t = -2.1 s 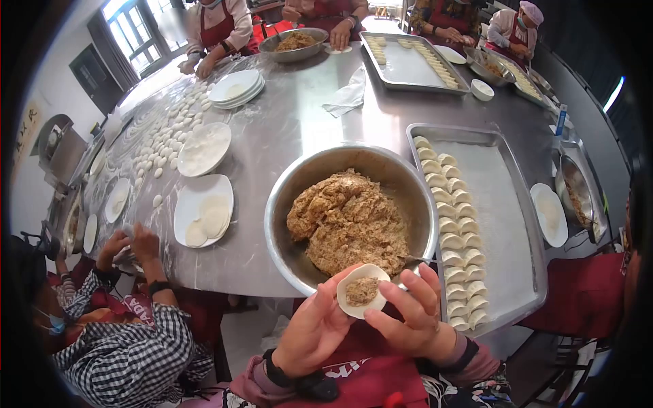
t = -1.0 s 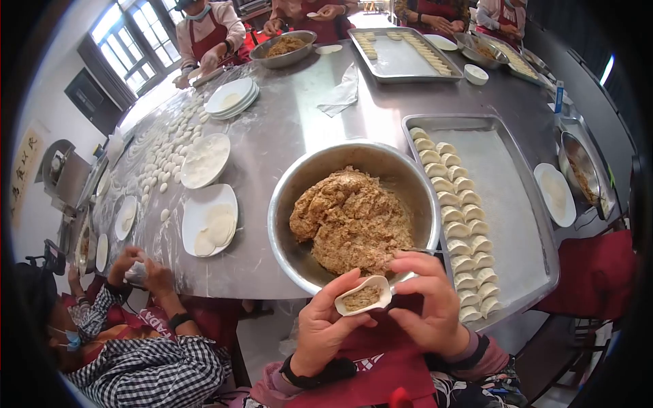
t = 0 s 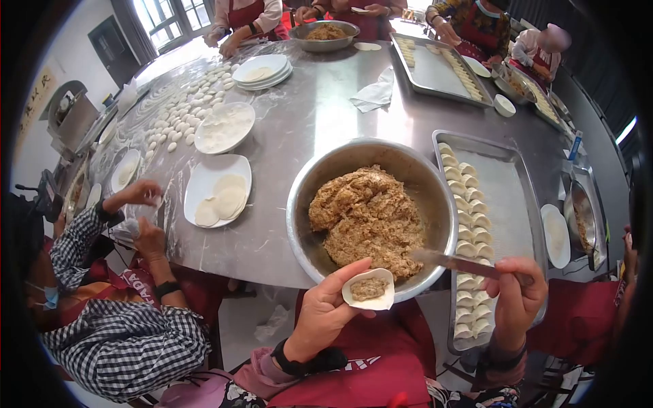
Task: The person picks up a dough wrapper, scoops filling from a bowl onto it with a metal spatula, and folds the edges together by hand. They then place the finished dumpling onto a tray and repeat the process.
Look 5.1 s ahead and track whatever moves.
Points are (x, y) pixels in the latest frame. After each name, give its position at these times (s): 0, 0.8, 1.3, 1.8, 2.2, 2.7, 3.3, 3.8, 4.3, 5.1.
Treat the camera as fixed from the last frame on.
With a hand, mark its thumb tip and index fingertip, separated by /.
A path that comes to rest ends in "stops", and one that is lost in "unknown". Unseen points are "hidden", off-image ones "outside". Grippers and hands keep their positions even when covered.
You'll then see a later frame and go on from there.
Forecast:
flat metal spatula: (464, 265) (425, 300) (420, 305) (419, 291) (444, 273) (434, 270) stops
left hand: (366, 300)/(366, 261) (364, 298)/(365, 265) (365, 299)/(368, 266) (370, 296)/(368, 263) (369, 298)/(366, 266) (358, 308)/(357, 270) (365, 305)/(359, 275) (374, 305)/(364, 283) (376, 307)/(373, 281) (375, 302)/(376, 279)
right hand: (500, 270)/(497, 266) (464, 306)/(468, 295) (449, 317)/(458, 305) (459, 278)/(454, 278) (488, 270)/(483, 267) (455, 283)/(465, 264) (385, 304)/(390, 286) (388, 304)/(399, 289) (390, 301)/(400, 288) (389, 307)/(395, 299)

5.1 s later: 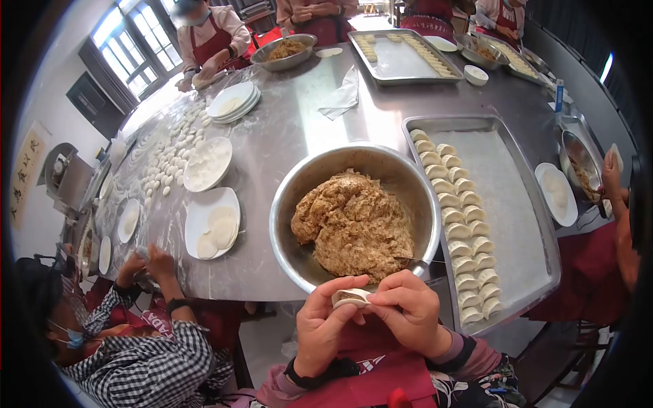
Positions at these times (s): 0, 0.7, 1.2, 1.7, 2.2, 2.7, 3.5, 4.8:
dumpling wrapper with filling: (352, 298) (355, 301) (361, 304) (353, 299) (352, 302) (357, 305) (356, 305) (360, 317)
left hand: (353, 303)/(351, 281) (354, 311)/(349, 281) (365, 317)/(365, 293) (354, 308)/(354, 278) (358, 309)/(353, 282) (358, 309)/(362, 287) (354, 308)/(358, 286) (363, 319)/(349, 280)
right hand: (370, 306)/(373, 298) (366, 308)/(372, 301) (367, 306)/(374, 297) (364, 308)/(371, 299) (363, 306)/(367, 300) (363, 307)/(368, 299) (359, 303)/(362, 295) (356, 318)/(348, 309)

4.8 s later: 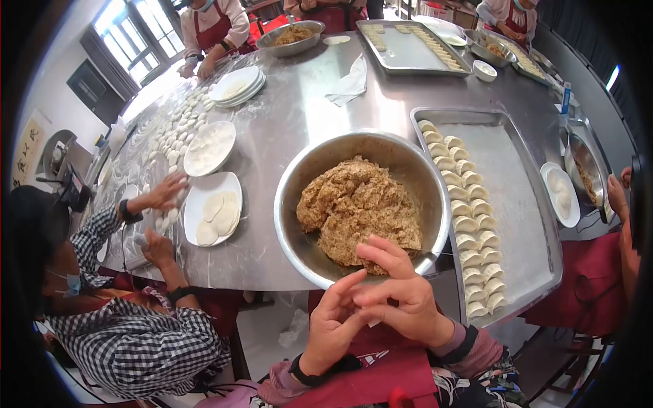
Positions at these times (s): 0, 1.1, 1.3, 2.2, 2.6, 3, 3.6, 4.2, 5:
dumpling wrapper with filling: (369, 309) (367, 294) (368, 293) (366, 301) (358, 302) hidden hidden (362, 305) (539, 204)
left hand: (371, 311)/(358, 270) (373, 313)/(360, 277) (362, 314)/(359, 271) (323, 299)/(369, 273) (331, 290)/(378, 276) (339, 292)/(377, 287) (321, 288)/(372, 289) (314, 280)/(378, 268) (336, 264)/(384, 239)
right hand: (366, 310)/(358, 300) (366, 304)/(362, 295) (369, 296)/(361, 279) (369, 300)/(362, 282) (363, 308)/(353, 298) (357, 321)/(349, 311) (347, 322)/(340, 314) (368, 301)/(355, 285) (537, 207)/(535, 198)

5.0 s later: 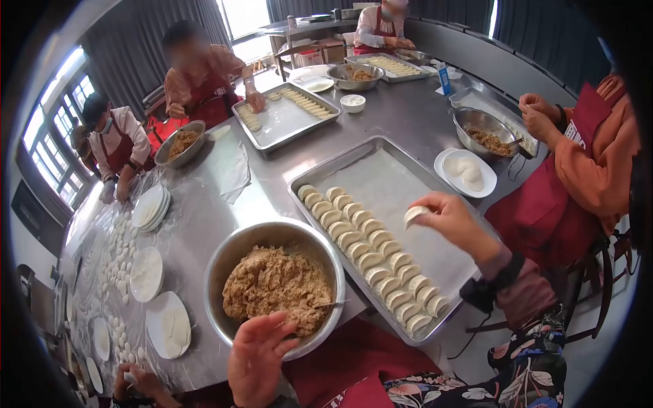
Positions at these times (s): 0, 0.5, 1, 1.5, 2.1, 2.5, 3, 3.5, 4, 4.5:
dumpling wrapper with filling: (416, 214) (340, 171) (324, 182) stops
flat metal spatula: (329, 305) (329, 305) (329, 305) (329, 305) (329, 305) (329, 305) (329, 305) (327, 314) (314, 313) (326, 279)
left hand: (233, 345)/(266, 317) (189, 348)/(203, 327) (184, 340)/(195, 327) unknown
right hand: (413, 220)/(410, 212) (341, 174)/(341, 170) (326, 183)/(325, 180) (326, 184)/(324, 180) (331, 180)/(329, 175) (336, 179)/(338, 177) (341, 247)/(330, 241) (328, 322)/(311, 314) (306, 319)/(301, 316) (329, 284)/(323, 277)

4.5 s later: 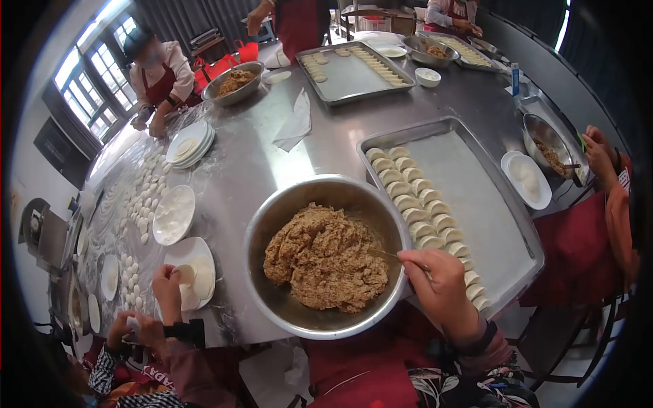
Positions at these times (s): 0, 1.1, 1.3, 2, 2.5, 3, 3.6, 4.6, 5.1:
flat metal spatula: (398, 258) (376, 269) (373, 266) (329, 312) (327, 307) (338, 303) (371, 280) (398, 277) (398, 277)
dumpling wrapper with filling: (184, 274) (249, 316) (250, 307) (297, 299) (271, 304) (287, 311) (268, 302) (335, 321) (349, 331)
left hand: (178, 274)/(175, 270) (239, 322)/(243, 303) (228, 319)/(243, 293) (248, 313)/(295, 278) (226, 311)/(267, 282) (240, 313)/(283, 288) (222, 308)/(256, 282) (289, 315)/(333, 300) (327, 326)/(347, 305)
right hand: (409, 266)/(405, 256) (384, 276)/(378, 268) (399, 273)/(388, 264) (365, 351)/(344, 345) (379, 322)/(366, 318) (376, 294)/(363, 291) (420, 274)/(406, 269) (431, 279)/(435, 257) (360, 346)/(361, 339)

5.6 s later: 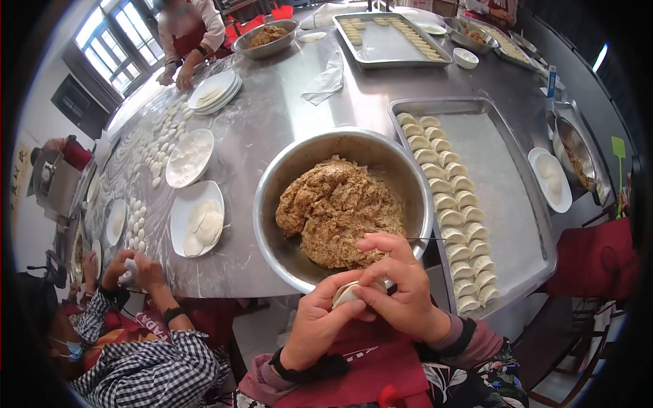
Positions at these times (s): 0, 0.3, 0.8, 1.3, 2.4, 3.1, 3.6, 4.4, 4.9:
flat metal spatula: (423, 239) (423, 239) (423, 239) (423, 239) (423, 239) (423, 239) (423, 239) (399, 246) (415, 277)
dumpling wrapper with filling: (352, 295) (345, 289) (339, 285) (341, 289) (345, 290) (351, 280) (350, 287) (332, 284) (340, 282)
left hand: (363, 305)/(364, 274) (346, 298)/(347, 266) (338, 294)/(338, 267) (344, 297)/(344, 271) (344, 296)/(346, 269) (344, 294)/(327, 248) (351, 297)/(350, 265) (340, 289)/(334, 259) (343, 287)/(341, 260)
right hand: (359, 288)/(365, 281) (385, 277)/(391, 263) (361, 293)/(364, 281) (359, 292)/(367, 286) (357, 296)/(364, 289) (369, 290)/(377, 282) (369, 295)/(376, 279) (406, 255)/(403, 249) (460, 252)/(460, 246)

